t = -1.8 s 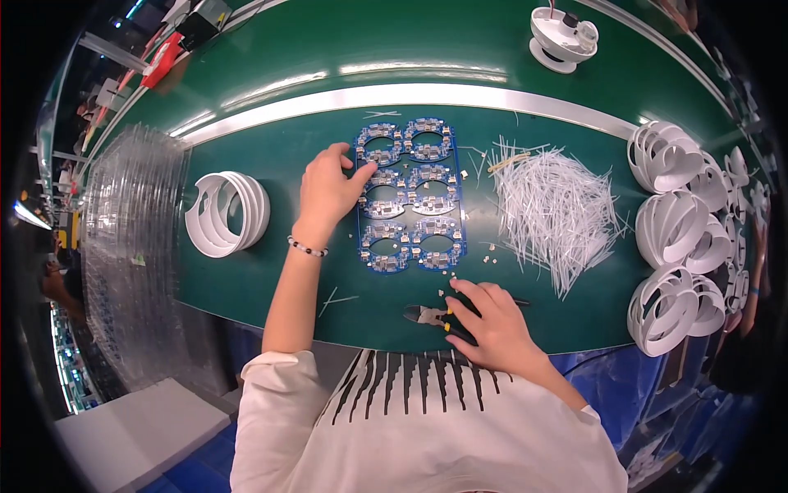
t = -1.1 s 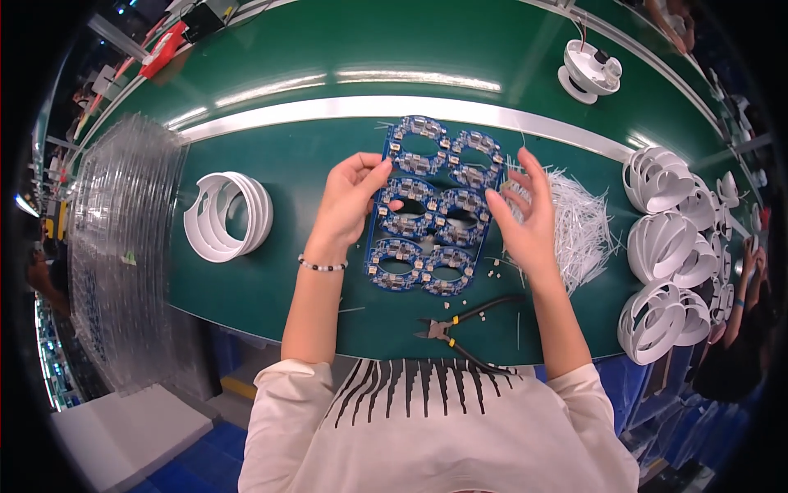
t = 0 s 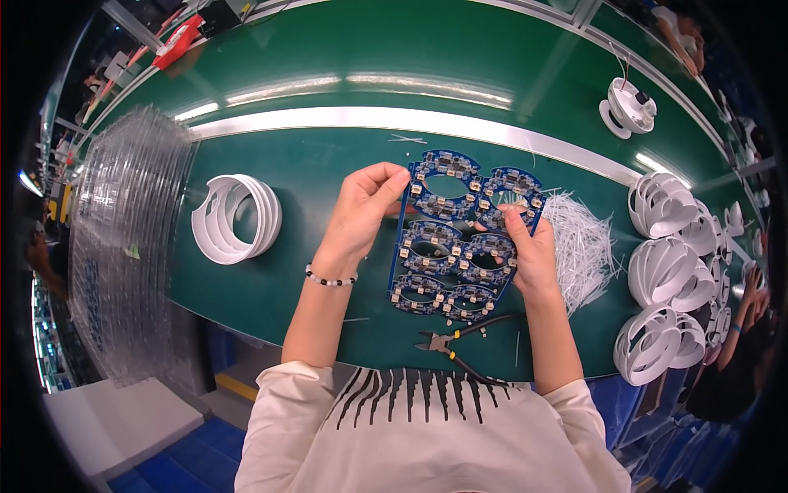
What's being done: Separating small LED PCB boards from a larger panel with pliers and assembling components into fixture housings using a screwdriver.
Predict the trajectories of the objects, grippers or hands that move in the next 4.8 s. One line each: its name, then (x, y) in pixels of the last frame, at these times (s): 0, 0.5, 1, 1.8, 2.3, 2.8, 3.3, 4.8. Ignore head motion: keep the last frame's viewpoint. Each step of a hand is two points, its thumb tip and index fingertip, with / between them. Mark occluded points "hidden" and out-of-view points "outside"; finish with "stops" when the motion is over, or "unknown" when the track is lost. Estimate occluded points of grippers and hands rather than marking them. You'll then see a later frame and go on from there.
blue six-ring PCB panel: (462, 240) (464, 240) (461, 231) (449, 212) (447, 202) (457, 212) (446, 175) (490, 191)
left hand: (406, 171)/(417, 181) (407, 165)/(422, 176) (418, 184)/(436, 188) (392, 162)/(418, 163) (393, 152)/(418, 158) (405, 164)/(429, 169) (377, 163)/(404, 153) (392, 99)/(406, 134)
right hand: (507, 206)/(494, 208) (508, 203)/(492, 205) (507, 201)/(489, 199) (514, 210)/(503, 217) (512, 203)/(503, 209) (514, 208)/(504, 213) (514, 216)/(512, 198) (568, 167)/(554, 172)

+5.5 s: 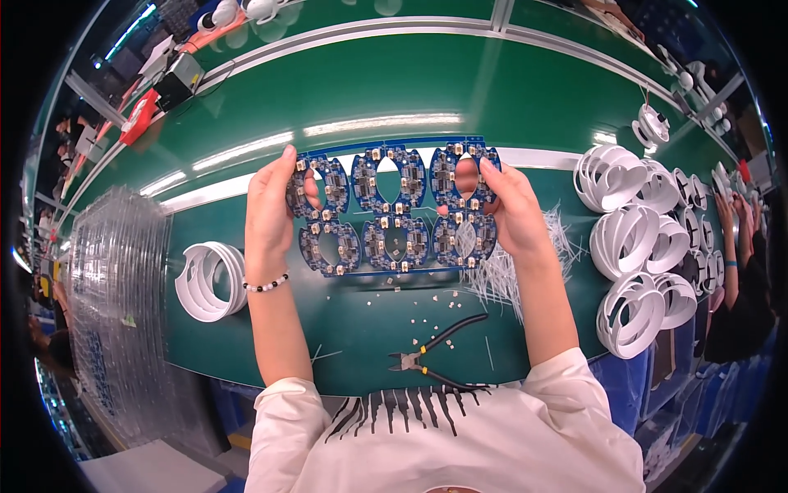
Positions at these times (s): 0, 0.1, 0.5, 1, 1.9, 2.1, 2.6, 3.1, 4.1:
blue six-ring PCB panel: (393, 211) (394, 209) (378, 212) (309, 248) (63, 314) (58, 329) (69, 360) (71, 362) hidden
left hand: (288, 146)/(307, 173) (289, 145)/(308, 169) (288, 191)/(316, 169) (256, 267)/(273, 247) (65, 312)/(64, 306) (63, 336)/(62, 332) (63, 370)/(68, 353) (71, 376)/(72, 362) (110, 348)/(98, 353)
right hand: (485, 159)/(456, 169) (486, 156)/(456, 168) (481, 150)/(458, 157) (425, 157)/(386, 161) (359, 391)/(357, 383) (353, 388)/(355, 382) (348, 377)/(351, 375) stops

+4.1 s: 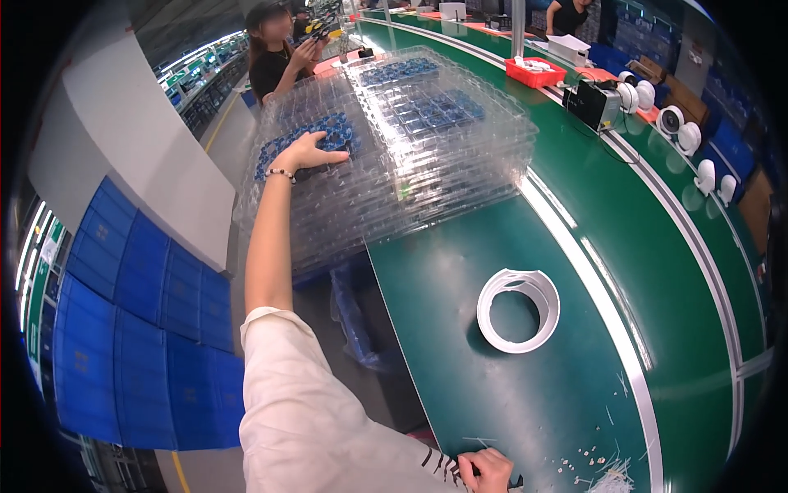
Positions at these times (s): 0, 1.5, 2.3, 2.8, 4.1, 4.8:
blue six-ring PCB panel: (305, 145) (575, 425) (562, 423) (550, 411) (557, 429) (557, 429)
left hand: (343, 157)/(322, 135) (577, 370)/(586, 373) (559, 375)/(554, 370) (553, 355)/(554, 358) (569, 367)/(568, 365) (585, 380)/(586, 376)
right hand: (462, 459)/(465, 460) (550, 463)/(591, 447) (525, 460)/(582, 454) (534, 475)/(589, 470) (480, 459)/(499, 442) (480, 457)/(499, 440)

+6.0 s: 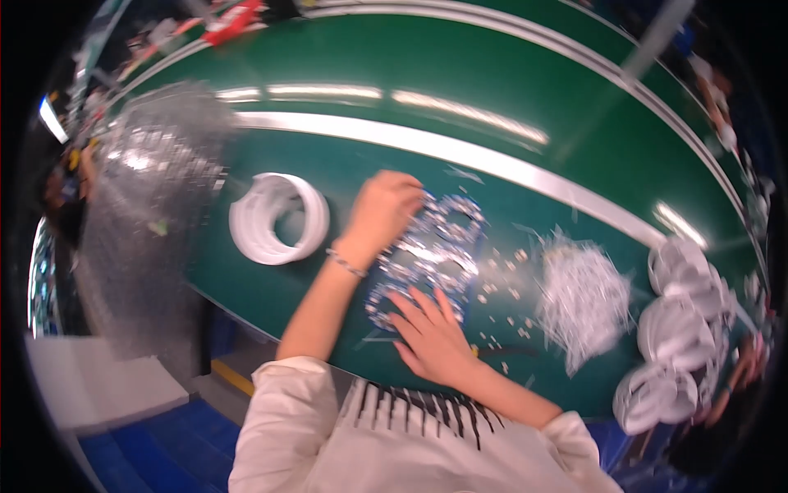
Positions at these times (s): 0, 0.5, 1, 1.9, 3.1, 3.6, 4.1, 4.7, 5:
left hand: (415, 203)/(419, 196) (442, 204)/(439, 201) (429, 212)/(437, 200) (443, 206)/(444, 202) (445, 212)/(450, 207) (451, 208)/(454, 205) (457, 219)/(460, 217) (464, 220)/(468, 211) (467, 211)/(468, 205)
right hand: (401, 347)/(396, 319) (418, 346)/(414, 320) (406, 346)/(402, 319) (402, 344)/(399, 317) stops

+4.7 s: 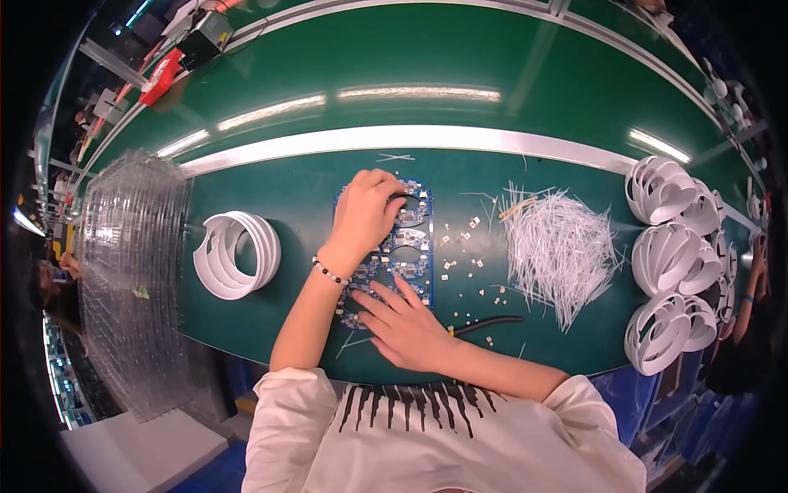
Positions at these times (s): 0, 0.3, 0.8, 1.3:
left hand: (400, 200)/(401, 190) (401, 190)/(400, 184) (422, 197)/(426, 186) (420, 191)/(420, 189)

